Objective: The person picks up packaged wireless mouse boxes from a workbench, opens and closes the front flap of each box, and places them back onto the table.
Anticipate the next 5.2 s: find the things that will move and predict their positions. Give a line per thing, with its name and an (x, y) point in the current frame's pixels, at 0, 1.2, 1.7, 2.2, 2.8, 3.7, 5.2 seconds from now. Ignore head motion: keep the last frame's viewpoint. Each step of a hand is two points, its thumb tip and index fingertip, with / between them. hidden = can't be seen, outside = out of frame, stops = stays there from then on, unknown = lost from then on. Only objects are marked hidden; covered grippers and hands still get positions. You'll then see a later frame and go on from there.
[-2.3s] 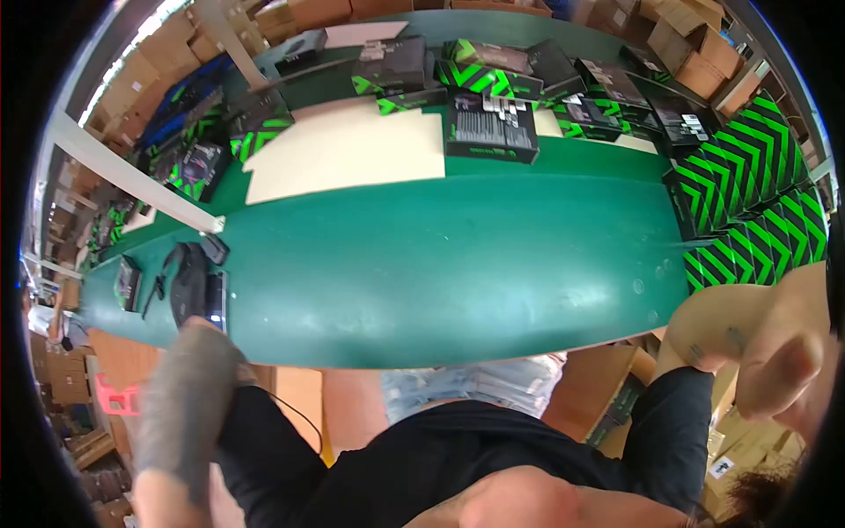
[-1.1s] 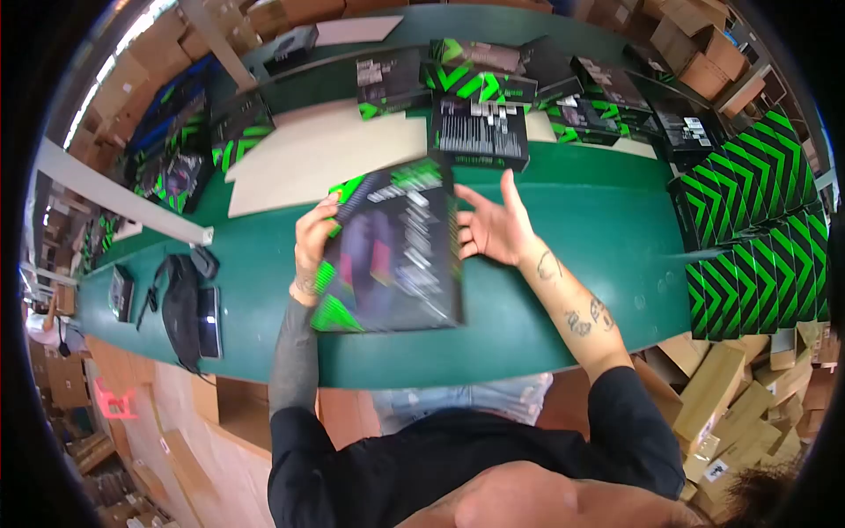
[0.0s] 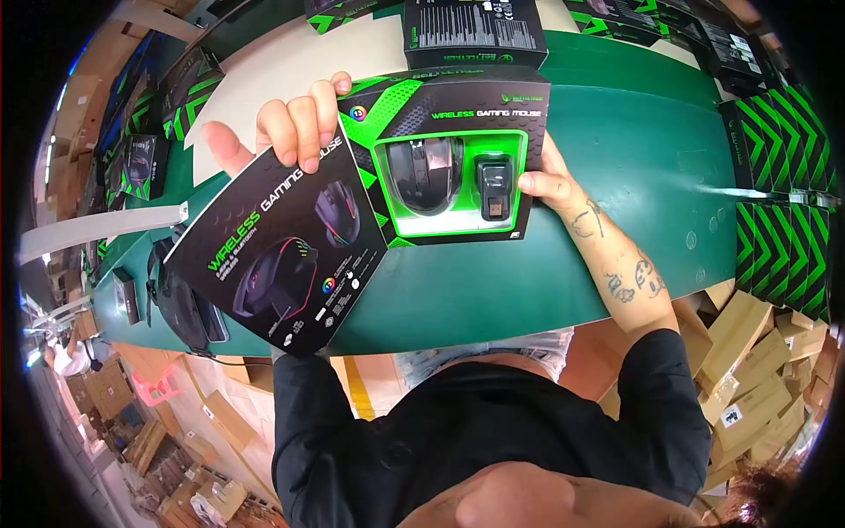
black and green mouse box: (449, 161) (184, 122) stops
black and green mouse box: (346, 8) outside (504, 164) (514, 162) (517, 165) (159, 94) (159, 94)
black and green mouse box: outside outside outside outside outside outside (382, 65)
left hand: (203, 133)/(284, 160) outside (414, 143)/(488, 116) (510, 100)/(498, 58) (473, 59)/(468, 57) outside (266, 31)/(231, 14)
right hand: (519, 181)/(497, 101) (497, 138)/(483, 126) (607, 102)/(552, 101) (618, 137)/(570, 93) (586, 168)/(579, 102) (580, 126)/(573, 99) (598, 126)/(540, 109)

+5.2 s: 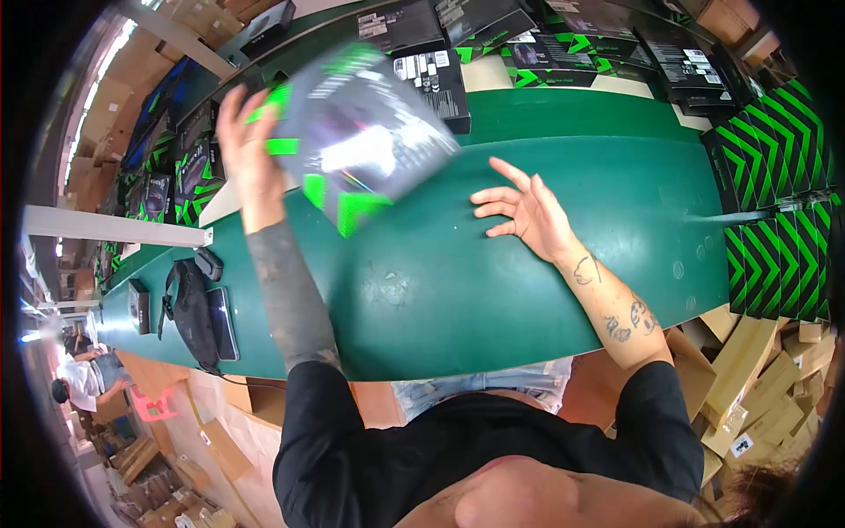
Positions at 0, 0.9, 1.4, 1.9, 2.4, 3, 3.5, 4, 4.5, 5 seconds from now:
black and green mouse box: (359, 135) (239, 137) stops
black and green mouse box: (433, 87) (406, 174) (430, 191) (440, 198) (230, 84) (238, 94) stops
black and green mouse box: (400, 26) (400, 26) (400, 26) (400, 26) (400, 26) (382, 4) (480, 196) (480, 186) (472, 191) (319, 70)
left hand: (271, 107)/(246, 88) (388, 133)/(366, 87) (190, 183)/(259, 217) (372, 153)/(362, 106) (263, 107)/(239, 103) (357, 19)/(318, 19) (377, 135)/(402, 120) (375, 114)/(413, 121) (327, 138)/(389, 145) (305, 91)/(270, 86)
right hand: (533, 172)/(490, 164) (460, 211)/(478, 192) (488, 218)/(488, 172) (516, 207)/(498, 170) (495, 188)/(478, 178) (496, 196)/(481, 188) (529, 200)/(508, 162) (547, 171)/(513, 148) (525, 183)/(512, 154) (523, 166)/(495, 161)

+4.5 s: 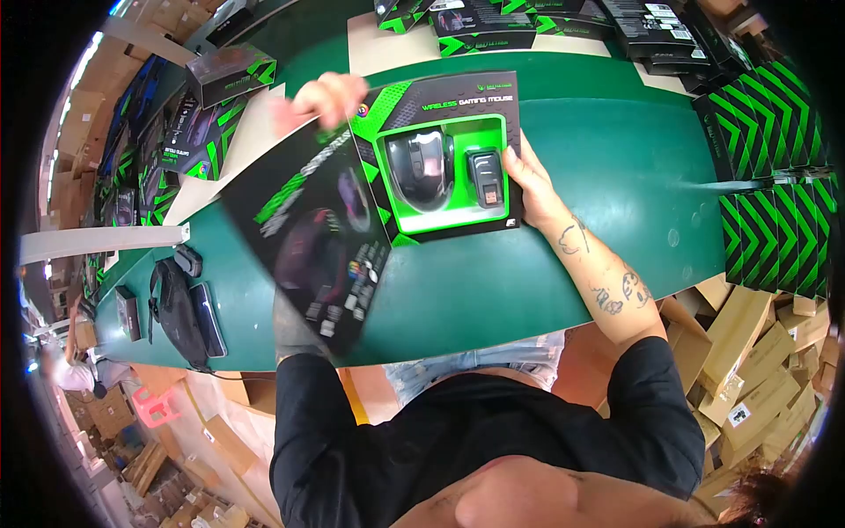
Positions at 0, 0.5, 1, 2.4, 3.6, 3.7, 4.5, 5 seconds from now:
black and green mouse box: (442, 158) (275, 48) (228, 58) stops
black and green mouse box: (403, 11) (403, 11) outside (427, 136) (296, 76) stops
black and green mouse box: (482, 26) (482, 26) (482, 26) (482, 26) (429, 111) (455, 142) (473, 159) (278, 46)
left hand: (275, 115)/(345, 115) (258, 70)/(223, 71) outside (229, 109)/(301, 109) (409, 52)/(358, 1) (438, 77)/(418, 45) (323, 106)/(378, 99) (226, 79)/(192, 88)
right hand: (503, 147)/(488, 116) (500, 129)/(470, 125) (502, 137)/(474, 139) (509, 133)/(482, 125) (513, 74)/(524, 34) (524, 101)/(524, 62) (538, 113)/(513, 104) (500, 21)/(532, 18)

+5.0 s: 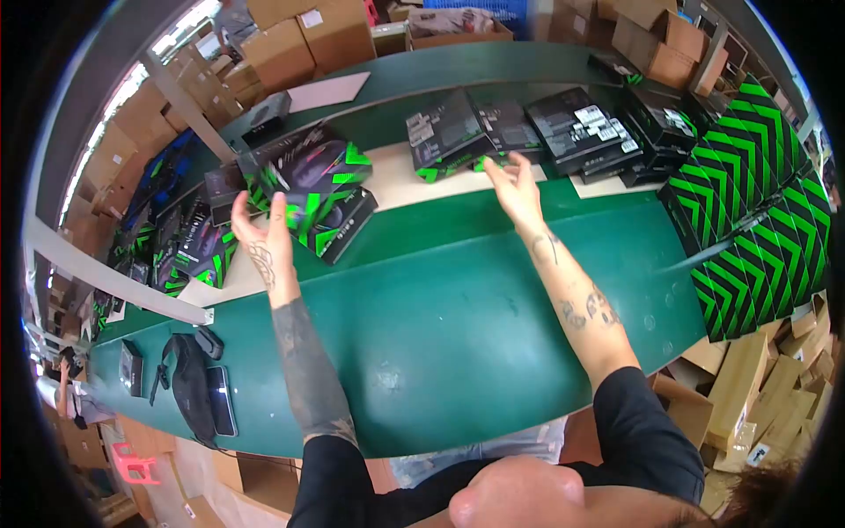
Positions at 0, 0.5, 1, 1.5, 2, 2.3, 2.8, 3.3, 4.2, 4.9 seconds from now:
black and green mouse box: (446, 132) (447, 162) (450, 262) (455, 264) (421, 205) (327, 133) stops
black and green mouse box: (508, 132) (508, 132) (508, 132) (508, 132) (508, 132) (508, 132) (468, 174) (483, 263) (400, 190) (400, 190)
black and green mouse box: (572, 125) (572, 125) (572, 125) (572, 125) (572, 125) (572, 125) (572, 125) (572, 125) (521, 143) (482, 300)
left hand: (278, 196)/(247, 193) (419, 236)/(359, 161) (450, 219)/(422, 179) (269, 238)/(329, 276) (368, 191)/(353, 180) (431, 194)/(406, 167) (448, 148)/(407, 105) (364, 194)/(398, 238) (461, 227)/(441, 191) (470, 215)/(455, 193)
right hand: (488, 165)/(514, 156) (528, 159)/(492, 191) (486, 274)/(495, 225) (496, 288)/(492, 234) (541, 227)/(506, 213) (509, 169)/(533, 163) (531, 166)/(541, 128) (540, 247)/(543, 204) (545, 151)/(580, 150) (538, 226)/(521, 219)

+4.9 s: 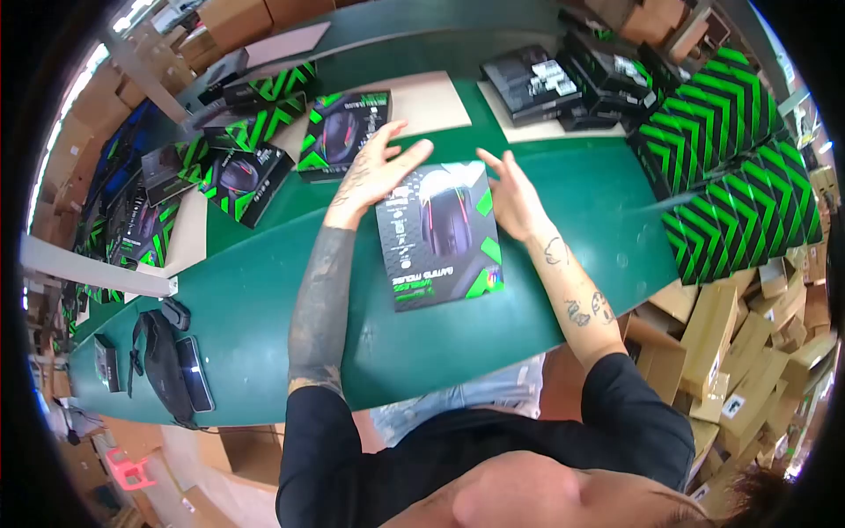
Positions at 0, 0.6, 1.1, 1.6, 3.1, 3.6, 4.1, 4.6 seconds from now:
black and green mouse box: (440, 235) (500, 218) (498, 286) (467, 239) (453, 196) (450, 198) (346, 98) (258, 140)
left hand: (423, 144)/(407, 125) (472, 180)/(473, 168) (496, 241)/(510, 190) (438, 167)/(437, 157) (310, 159)/(335, 130) (321, 133)/(346, 110) (309, 118)/(283, 111) outside
right hand: (497, 157)/(479, 152) (588, 176)/(544, 133) (490, 197)/(466, 203) (554, 159)/(496, 174) (550, 192)/(509, 156) (539, 179)/(506, 162) (532, 161)/(509, 164) (496, 182)/(485, 179)

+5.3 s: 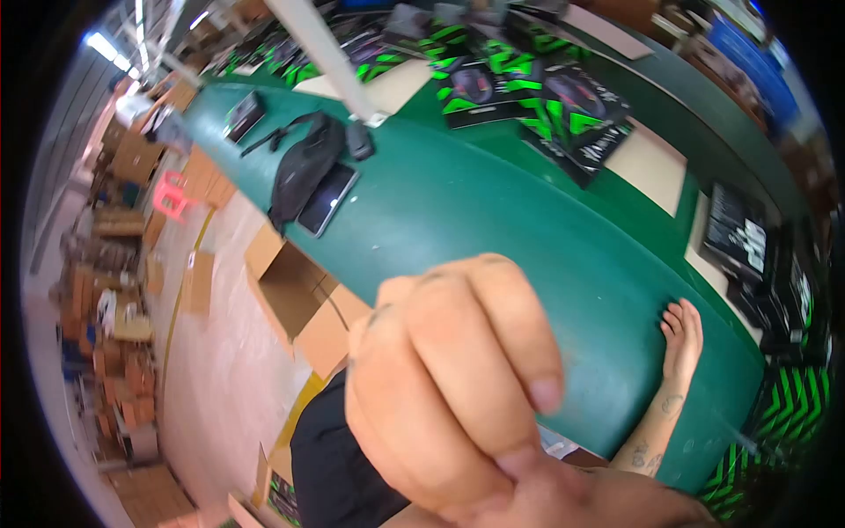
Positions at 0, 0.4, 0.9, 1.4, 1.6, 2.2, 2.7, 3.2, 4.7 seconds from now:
black and green mouse box: (737, 231) (725, 228) (689, 219) (655, 242) (648, 246) (661, 265) (689, 153) stops
black and green mouse box: (799, 284) (799, 284) (799, 284) (799, 284) (799, 284) (799, 284) (796, 280) (782, 273) (695, 308)
left hand: (452, 502)/(471, 486) (522, 423)/(557, 377) (704, 201)/(689, 159) (685, 217)/(693, 171) (689, 233)/(697, 197) (661, 154)/(679, 212) (710, 253)/(720, 229) (703, 275)/(709, 229) (652, 160)/(684, 216)
right hand: (688, 311)/(681, 300) (740, 272)/(729, 276) (681, 302)/(698, 287) (684, 319)/(711, 286) (685, 319)/(702, 285) (700, 311)/(703, 287) (757, 277)/(794, 287) (760, 313)/(776, 319) (713, 323)/(687, 296)

